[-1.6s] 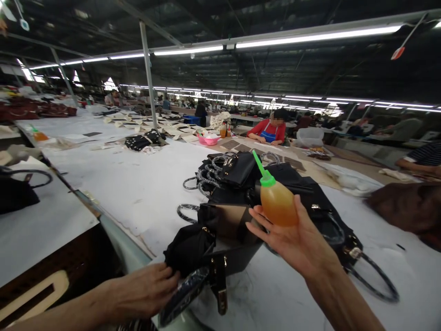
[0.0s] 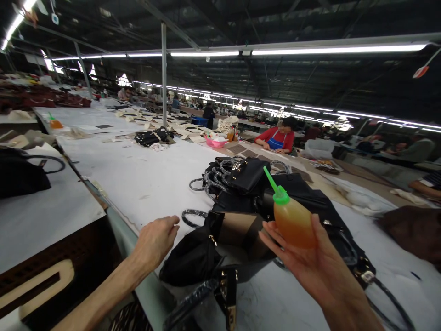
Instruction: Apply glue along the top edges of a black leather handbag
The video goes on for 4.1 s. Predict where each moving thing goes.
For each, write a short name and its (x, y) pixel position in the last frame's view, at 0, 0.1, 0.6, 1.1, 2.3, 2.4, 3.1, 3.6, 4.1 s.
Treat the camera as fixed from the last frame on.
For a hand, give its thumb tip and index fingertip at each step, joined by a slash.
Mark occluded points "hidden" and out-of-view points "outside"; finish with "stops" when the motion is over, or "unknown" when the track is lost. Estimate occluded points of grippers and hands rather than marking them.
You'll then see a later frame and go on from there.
amber glue bottle with green nozzle: (294, 221) (292, 219) (293, 221) (290, 221) (290, 227) (291, 227) (296, 233) (293, 235) (284, 235)
black leather handbag with loose lining: (222, 253) (222, 253) (226, 251) (226, 251) (227, 251) (226, 251) (234, 261) (226, 274) (223, 270)
left hand: (176, 226)/(180, 227) (185, 227)/(192, 226) (204, 248)/(211, 251) (202, 260)/(212, 263) (217, 234)/(204, 225) (207, 229)/(203, 226) (211, 216)/(221, 217) (228, 232)/(234, 224) (228, 232)/(228, 228)
right hand: (310, 212)/(282, 213) (309, 211)/(281, 212) (306, 213)/(281, 214) (304, 213)/(280, 212) (305, 217)/(282, 214) (309, 217)/(282, 214) (319, 218)/(282, 216) (311, 222)/(279, 220) (302, 220)/(275, 218)

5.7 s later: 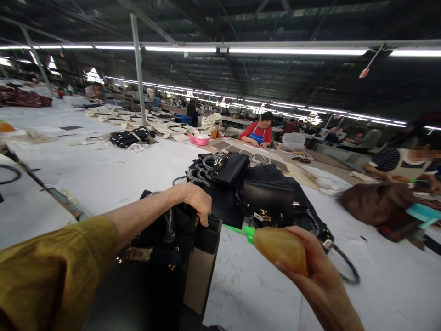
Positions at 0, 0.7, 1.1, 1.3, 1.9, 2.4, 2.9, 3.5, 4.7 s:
amber glue bottle with green nozzle: (277, 246) (268, 244) (269, 245) (272, 236) (272, 237) (269, 238) (264, 241) (258, 253) (247, 273)
black leather handbag with loose lining: (162, 271) (157, 273) (166, 260) (185, 233) (185, 236) (186, 242) (185, 240) (184, 242) (183, 246)
left hand: (205, 227)/(201, 226) (203, 229)/(195, 225) (205, 223)/(201, 220) (212, 213)/(208, 209) (214, 214)/(213, 215) (214, 216)/(213, 218) (214, 219)/(213, 217) (211, 221)/(212, 219) (211, 225)/(212, 220)
right hand: (278, 254)/(285, 230) (269, 252)/(276, 230) (267, 253)/(275, 229) (273, 246)/(281, 224) (279, 241)/(280, 231) (269, 239)/(277, 228) (262, 246)/(270, 230) (256, 258)/(264, 241) (243, 278)/(252, 257)

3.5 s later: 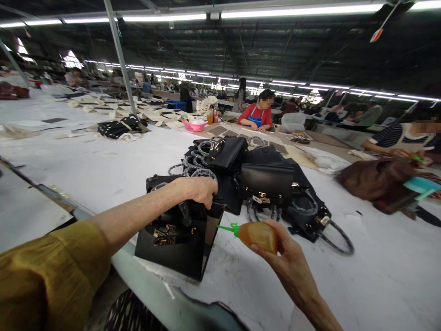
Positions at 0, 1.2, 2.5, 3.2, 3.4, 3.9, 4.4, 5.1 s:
amber glue bottle with green nozzle: (256, 236) (246, 255) (244, 269) (243, 273) (243, 277) (245, 277) (243, 284) (241, 303)
black leather handbag with loose lining: (179, 230) (178, 234) (160, 278) (153, 289) (153, 292) (151, 297) stops
left hand: (207, 207)/(208, 206) (206, 212)/(208, 207) (192, 258)/(193, 252) (185, 270)/(190, 264) (184, 271)/(190, 263) (184, 278)/(193, 263) (184, 277)/(194, 262) (187, 276)/(193, 263)
right hand: (254, 241)/(262, 224) (242, 260)/(250, 239) (240, 277)/(246, 254) (241, 280)/(246, 259) (242, 283)/(244, 263) (247, 273)/(246, 266) (244, 282)/(244, 273) (243, 301)/(240, 289)

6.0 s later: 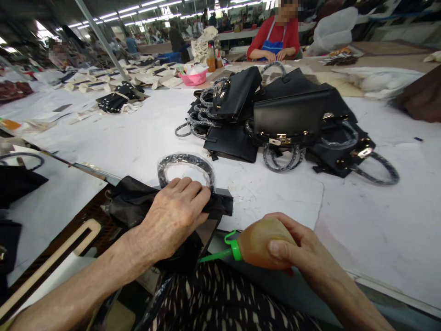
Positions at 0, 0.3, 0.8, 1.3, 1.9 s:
amber glue bottle with green nozzle: (264, 244) (264, 242) (263, 254) (270, 261) (257, 232)
right hand: (267, 242)/(261, 233) (268, 237)/(260, 233) (266, 244)/(257, 246) (264, 267)/(270, 239) (250, 237)/(260, 215)

